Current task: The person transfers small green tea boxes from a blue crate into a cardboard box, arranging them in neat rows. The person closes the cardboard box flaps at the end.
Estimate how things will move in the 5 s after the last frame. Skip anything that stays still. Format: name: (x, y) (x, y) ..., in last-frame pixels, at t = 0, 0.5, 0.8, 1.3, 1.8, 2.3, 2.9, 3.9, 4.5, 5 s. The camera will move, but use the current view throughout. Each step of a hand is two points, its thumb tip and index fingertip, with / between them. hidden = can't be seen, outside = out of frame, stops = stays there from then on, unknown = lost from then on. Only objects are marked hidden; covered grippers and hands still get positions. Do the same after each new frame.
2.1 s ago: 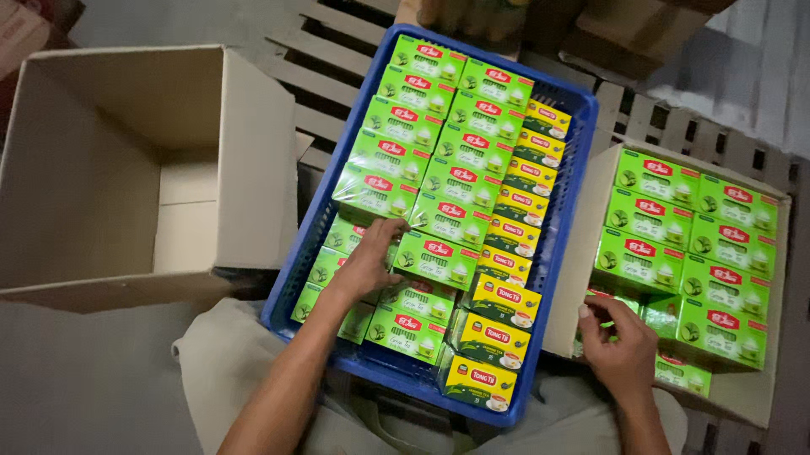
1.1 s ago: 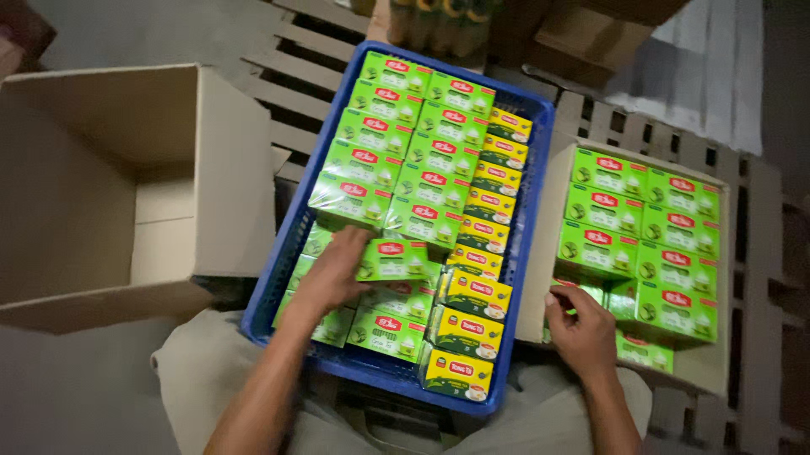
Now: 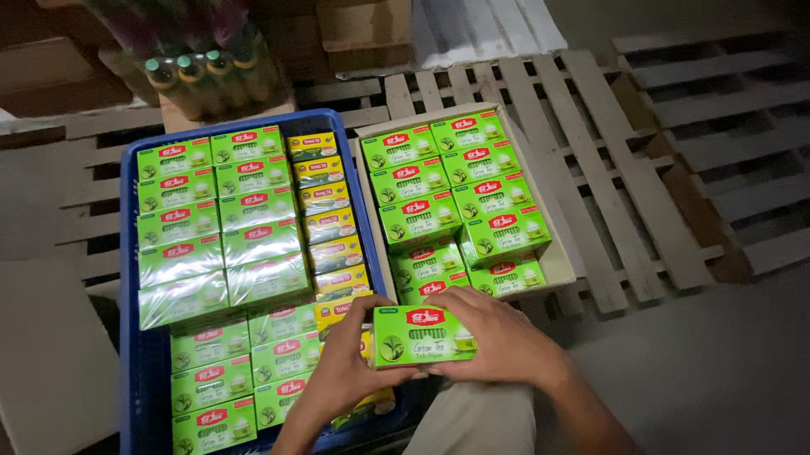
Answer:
small green tea box: (424, 335) (436, 243) (441, 247) (431, 254) stops
left hand: (422, 376)/(392, 311) (441, 373)/(437, 343) (448, 381)/(446, 338) (451, 378)/(446, 336) (449, 385)/(449, 337) (454, 380)/(449, 339) (453, 372)/(444, 339) (440, 374)/(445, 351) (413, 272)/(373, 247) (449, 274)/(385, 238)
right hand: (434, 377)/(425, 307) (443, 283)/(444, 225) (460, 278)/(442, 224) (446, 277)/(426, 234) (416, 291)/(437, 224) (482, 275)/(469, 212) (422, 247)/(437, 195) (441, 227)/(457, 194) (525, 198)/(535, 206) (490, 210)/(533, 190)

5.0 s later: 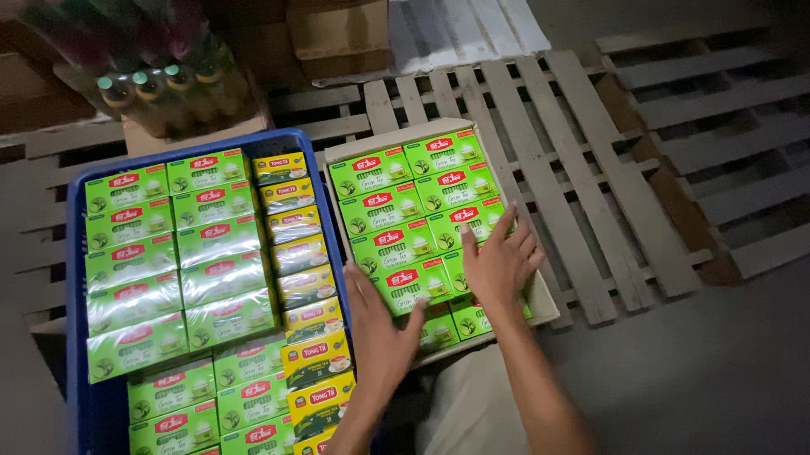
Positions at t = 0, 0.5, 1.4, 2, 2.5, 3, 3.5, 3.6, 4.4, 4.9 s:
small green tea box: (137, 345) (137, 345) (137, 345) (137, 345) (137, 345) (134, 353) (52, 394) (87, 396) (393, 329) (483, 279)
left hand: (424, 308)/(354, 271) (432, 318)/(406, 238) (421, 351)/(415, 266) (187, 408)/(164, 355) (125, 359)/(117, 328) (146, 376)/(114, 333) (94, 414)/(56, 361) (123, 424)/(90, 363) (300, 354)/(321, 320) (423, 395)/(422, 353)
right hand: (467, 234)/(512, 213) (423, 243)/(440, 199) (448, 246)/(441, 230) (352, 332)/(339, 316) (378, 314)/(372, 298) (381, 307)/(375, 295) (365, 314)/(361, 306) (367, 314)/(360, 304) (410, 361)/(413, 290) (503, 309)/(504, 253)

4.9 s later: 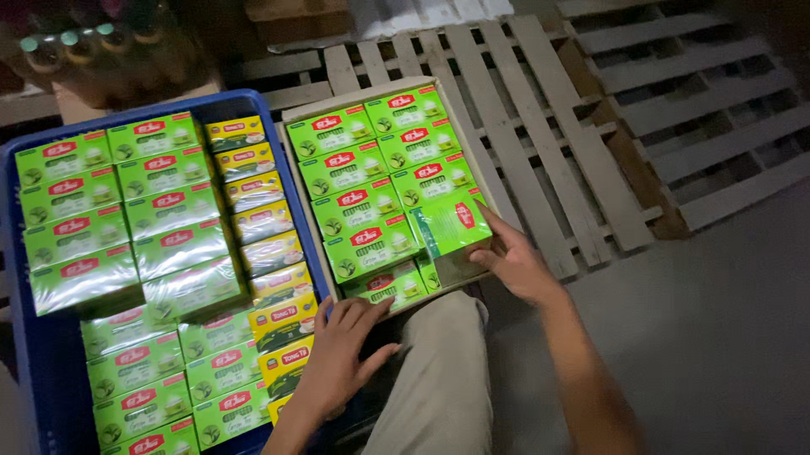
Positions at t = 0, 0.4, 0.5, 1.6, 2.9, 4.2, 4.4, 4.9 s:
small green tea box: (452, 235) (472, 255) stops
left hand: (397, 350)/(395, 311) (397, 345)/(400, 317) (399, 347)/(399, 319) (404, 348)/(401, 315) (352, 283)/(377, 243) (169, 348)/(143, 313) (193, 340)/(151, 293) (211, 333)/(168, 289)
right hand: (472, 263)/(471, 210) (477, 284)/(445, 253) (469, 289)/(442, 256) (420, 276)/(431, 216) (414, 278)/(425, 216) (365, 314)/(356, 278) (364, 307)/(363, 269) (364, 309)/(364, 270)

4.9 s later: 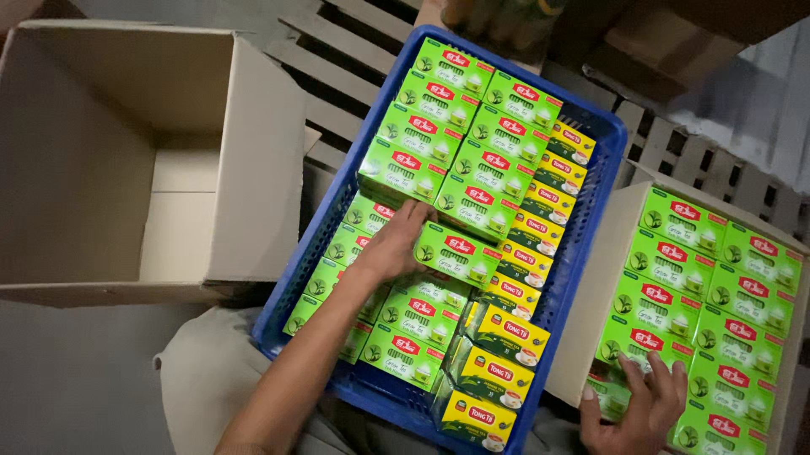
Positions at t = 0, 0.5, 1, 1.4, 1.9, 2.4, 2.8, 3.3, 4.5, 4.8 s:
small green tea box: (456, 255) (454, 253) (457, 238) (541, 347) (635, 445) (651, 389) (664, 389) (649, 400) (633, 400) (642, 411)
left hand: (430, 278)/(436, 221) (444, 278)/(440, 233) (444, 283)/(426, 217) (517, 377)/(521, 300) outside/(645, 395) (568, 449)/(580, 382) outside/(600, 424) outside/(587, 437) (562, 453)/(603, 413) (627, 439)/(647, 401)
right hand: (591, 393)/(626, 365) (596, 397)/(637, 372) (625, 399)/(647, 381) (649, 424)/(644, 402) outside/(633, 404) (655, 451)/(680, 383) (673, 439)/(699, 377) (644, 443)/(670, 386) (583, 431)/(622, 375) (681, 402)/(722, 366)

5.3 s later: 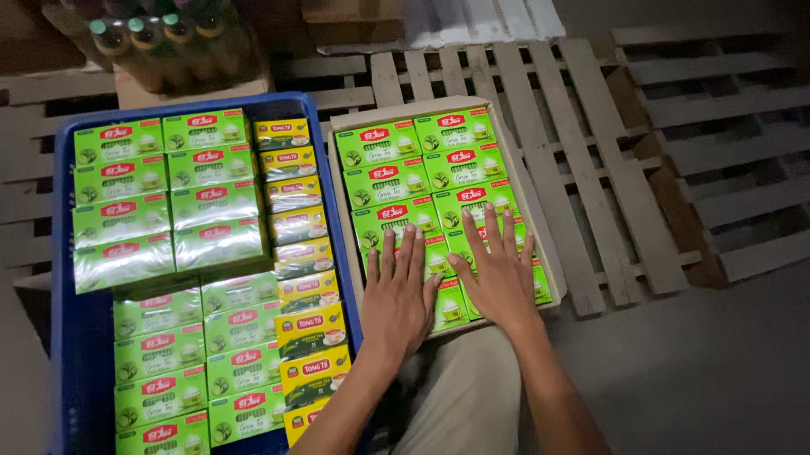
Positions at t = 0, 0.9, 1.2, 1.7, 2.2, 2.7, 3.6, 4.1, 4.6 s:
left hand: (440, 279)/(423, 238) (436, 263)/(417, 223) (441, 247)/(422, 208) (440, 244)/(422, 204) (432, 202)/(419, 160) (428, 194)/(409, 153) (366, 175)/(341, 149) (378, 181)/(347, 150) (388, 207)/(346, 170)
right hand: (450, 262)/(465, 220) (446, 242)/(461, 202) (439, 234)/(455, 192) (440, 232)/(457, 190) (429, 184)/(439, 145) (434, 181)/(439, 145) (511, 159)/(522, 135) (480, 163)/(493, 138) (488, 185)/(499, 158)

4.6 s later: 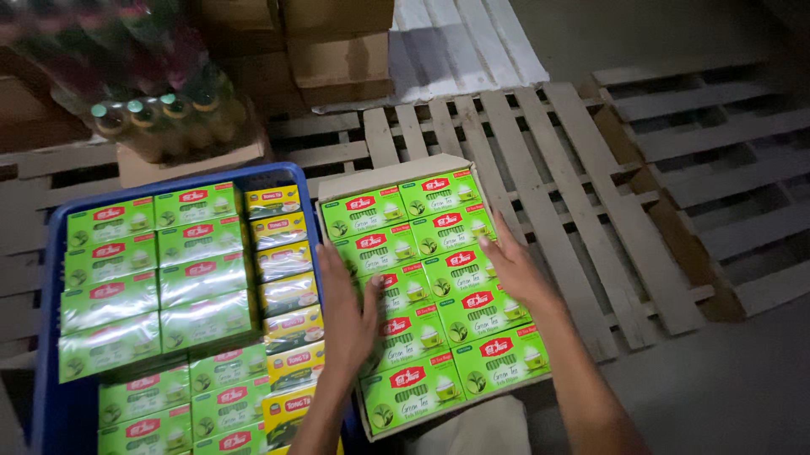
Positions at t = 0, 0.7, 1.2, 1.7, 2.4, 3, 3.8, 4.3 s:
small green tea box: (402, 337) (402, 337) (402, 337) (420, 333) (423, 341) hidden hidden hidden
small green tea box: (500, 359) (500, 359) (500, 359) (520, 343) (527, 346) hidden hidden hidden
small green tea box: (413, 392) (413, 392) (413, 392) (439, 383) (445, 391) hidden hidden hidden
cardboard box with white flaps: (430, 291) (432, 290) (432, 288) (444, 286) (440, 298) (439, 299) (443, 286) (454, 274)
left hand: (375, 280)/(331, 245) (369, 393)/(345, 356) (371, 393)/(346, 357) (406, 397)/(373, 359) (397, 403)/(371, 362) (388, 412)/(366, 370) (387, 362)/(354, 324) (342, 205)/(326, 189)
right hand: (474, 252)/(486, 221) (558, 343)/(517, 320) (546, 330)/(509, 323) (560, 307)/(528, 311) (578, 366)/(577, 345) (559, 380)/(543, 340) (437, 340)/(464, 290) (442, 334)/(469, 284)

